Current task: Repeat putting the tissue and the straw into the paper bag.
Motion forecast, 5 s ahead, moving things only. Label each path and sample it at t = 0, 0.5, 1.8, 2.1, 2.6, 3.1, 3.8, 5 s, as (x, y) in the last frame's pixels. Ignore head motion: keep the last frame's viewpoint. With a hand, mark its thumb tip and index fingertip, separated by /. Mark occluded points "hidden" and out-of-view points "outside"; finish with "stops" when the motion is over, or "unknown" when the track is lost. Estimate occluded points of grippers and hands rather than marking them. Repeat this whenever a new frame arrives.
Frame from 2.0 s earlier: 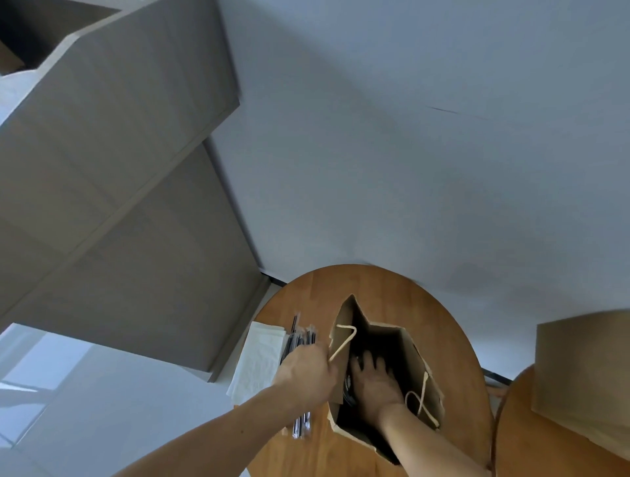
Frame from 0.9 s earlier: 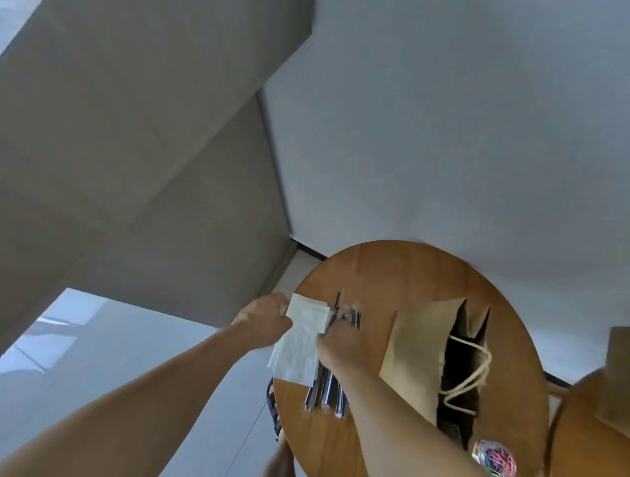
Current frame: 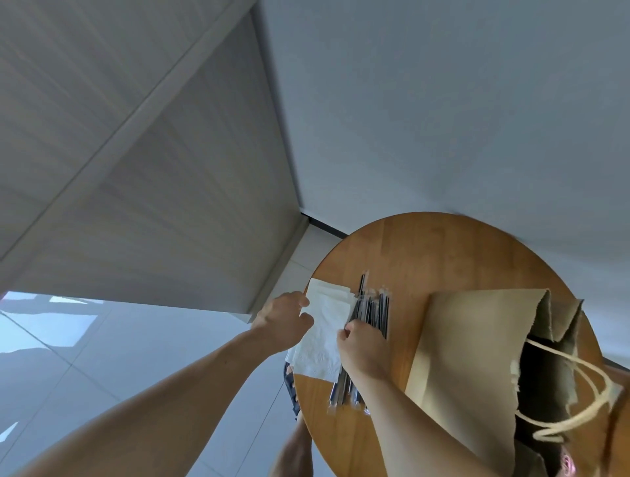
brown paper bag: (494, 374) (494, 374) (494, 374) (494, 374) (494, 374) (492, 396) (494, 403) (513, 376)
white tissue: (323, 329) (328, 329) (396, 273) (486, 249) outside outside (629, 309) (465, 372)
wrapped black straw: hidden hidden (393, 283) (455, 252) outside outside (591, 305) (473, 364)
left hand: (305, 311)/(308, 296) (325, 306)/(314, 303) (387, 264)/(396, 269) (466, 227)/(465, 227) outside (535, 411)/(483, 383) (513, 433)/(489, 381) (440, 354)/(429, 367)
right hand: (345, 324)/(346, 337) (339, 327)/(340, 322) (387, 294)/(388, 298) (462, 260)/(488, 244) outside outside (586, 319)/(597, 304) (477, 360)/(481, 367)

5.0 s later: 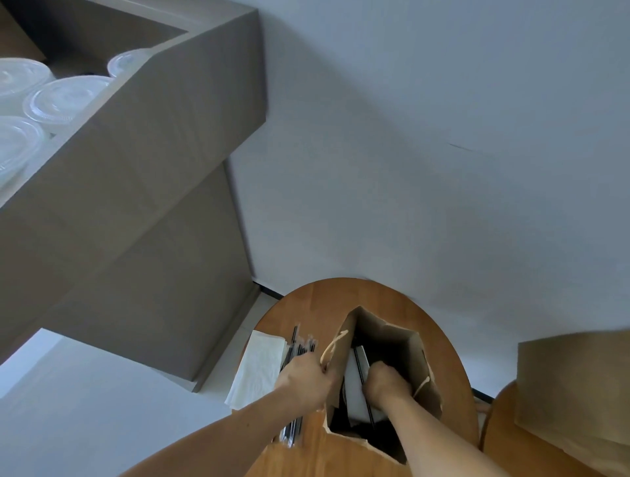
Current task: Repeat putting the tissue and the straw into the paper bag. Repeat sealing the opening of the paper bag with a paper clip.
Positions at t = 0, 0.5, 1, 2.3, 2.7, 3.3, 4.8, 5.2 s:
brown paper bag: (382, 384) (382, 385) (383, 397) (404, 399) (413, 395) (419, 395) (400, 397) (398, 395)
white tissue: (356, 388) (359, 389) (387, 397) hidden hidden hidden hidden hidden
left hand: (330, 366)/(325, 379) (337, 369)/(332, 377) (375, 399)/(369, 366) (392, 365)/(396, 364) (396, 356)/(397, 353) (397, 359)/(399, 357) stops
right hand: (368, 381)/(367, 383) (364, 377)/(371, 354) (417, 350)/(425, 344) (429, 377)/(430, 372) (470, 412)/(464, 413) (439, 469)/(440, 469) (409, 356)/(406, 350) (408, 354)/(405, 349)

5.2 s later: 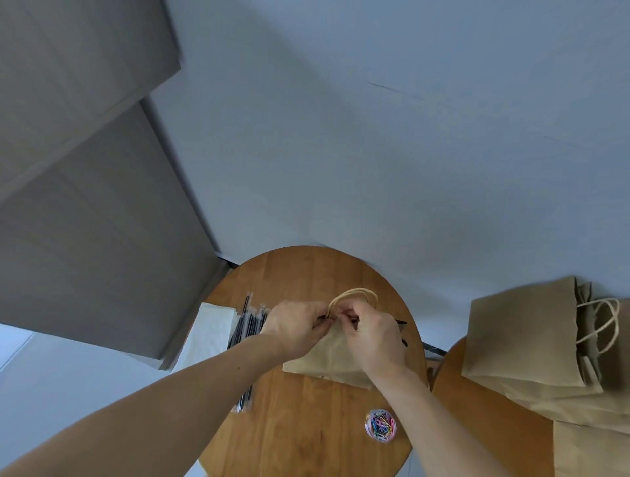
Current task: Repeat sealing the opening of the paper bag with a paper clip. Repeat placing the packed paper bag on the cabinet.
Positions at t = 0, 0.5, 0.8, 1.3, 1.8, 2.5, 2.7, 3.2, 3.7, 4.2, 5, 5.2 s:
brown paper bag: (331, 354) (332, 357) (333, 356) (338, 352) (336, 351) (213, 348) outside hidden hidden outside outside outside
red paper clip: hidden hidden hidden (332, 326) (331, 321) (195, 249) outside hidden hidden hidden hidden hidden
left hand: (329, 317)/(331, 319) (332, 317)/(334, 320) (332, 319)/(333, 324) (299, 335)/(299, 294) (286, 329)/(285, 333) (91, 296)/(102, 310) outside unknown
right hand: (340, 313)/(338, 308) (342, 318)/(345, 320) (341, 317)/(347, 320) (381, 343)/(406, 300) (381, 336)/(384, 343) (322, 248)/(326, 259) (132, 237)/(152, 252) unknown

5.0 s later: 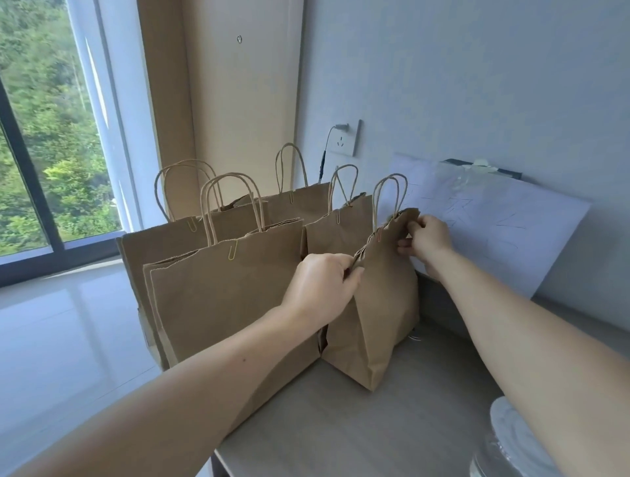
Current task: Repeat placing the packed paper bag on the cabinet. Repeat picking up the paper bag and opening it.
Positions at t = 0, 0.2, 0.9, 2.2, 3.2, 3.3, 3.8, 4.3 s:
brown paper bag: (376, 300) (378, 302) (374, 279) stops
left hand: (356, 264)/(340, 286) (359, 264)/(342, 286) (504, 327)/(487, 260) unknown
right hand: (413, 225)/(405, 228) (410, 228)/(405, 228) (536, 312)/(541, 280) unknown

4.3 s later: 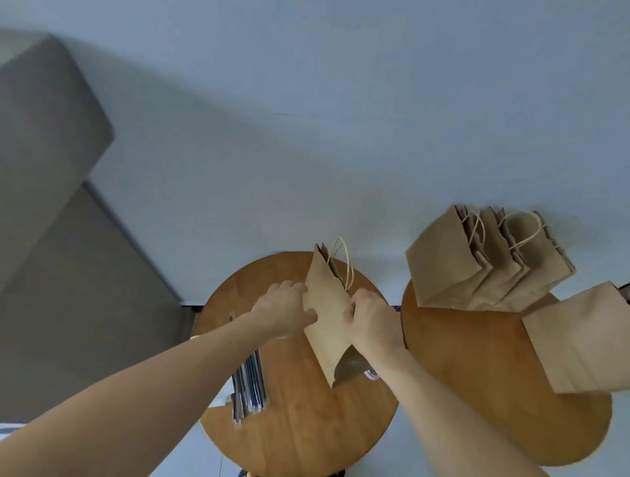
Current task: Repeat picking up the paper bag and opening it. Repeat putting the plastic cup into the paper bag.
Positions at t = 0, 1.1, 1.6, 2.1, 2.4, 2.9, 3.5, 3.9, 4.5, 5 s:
brown paper bag: (333, 320) (313, 317) (316, 328) (304, 326) stops
clear lidded plastic cup: outside outside outside outside outside outside outside outside (143, 88) (323, 234)
left hand: (315, 310)/(301, 298) (286, 326)/(281, 331) (305, 332)/(279, 321) (266, 277)/(252, 246) (189, 210)/(160, 171) outside outside outside (94, 129)/(63, 73) (283, 278)/(273, 253)
right hand: (351, 305)/(355, 307) (326, 317)/(333, 316) (326, 329)/(333, 314) (312, 258)/(308, 237) (236, 213)/(233, 181) outside outside outside (97, 79)/outside (309, 240)/(315, 193)

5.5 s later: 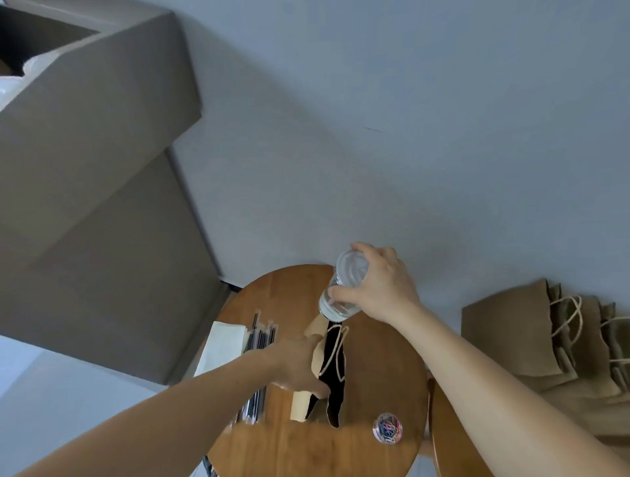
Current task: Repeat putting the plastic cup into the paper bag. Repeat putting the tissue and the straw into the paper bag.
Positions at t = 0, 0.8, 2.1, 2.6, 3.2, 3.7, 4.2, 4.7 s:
brown paper bag: (323, 376) (325, 364) (340, 352) (338, 352) (337, 358) stops
clear lidded plastic cup: (344, 286) (349, 310) hidden hidden hidden hidden hidden hidden
left hand: (328, 390)/(320, 336) (293, 343)/(293, 355) (297, 351)/(299, 352) (301, 340)/(302, 349) (249, 299)/(249, 296) (207, 326)/(210, 318) (206, 335)/(211, 330) (225, 328)/(222, 336)
right hand: (329, 291)/(352, 243) (340, 331)/(339, 273) (328, 373)/(322, 341) (323, 365)/(322, 336) (280, 264)/(276, 261) (237, 344)/(245, 350) (240, 347)/(243, 356) (233, 336)/(239, 335)

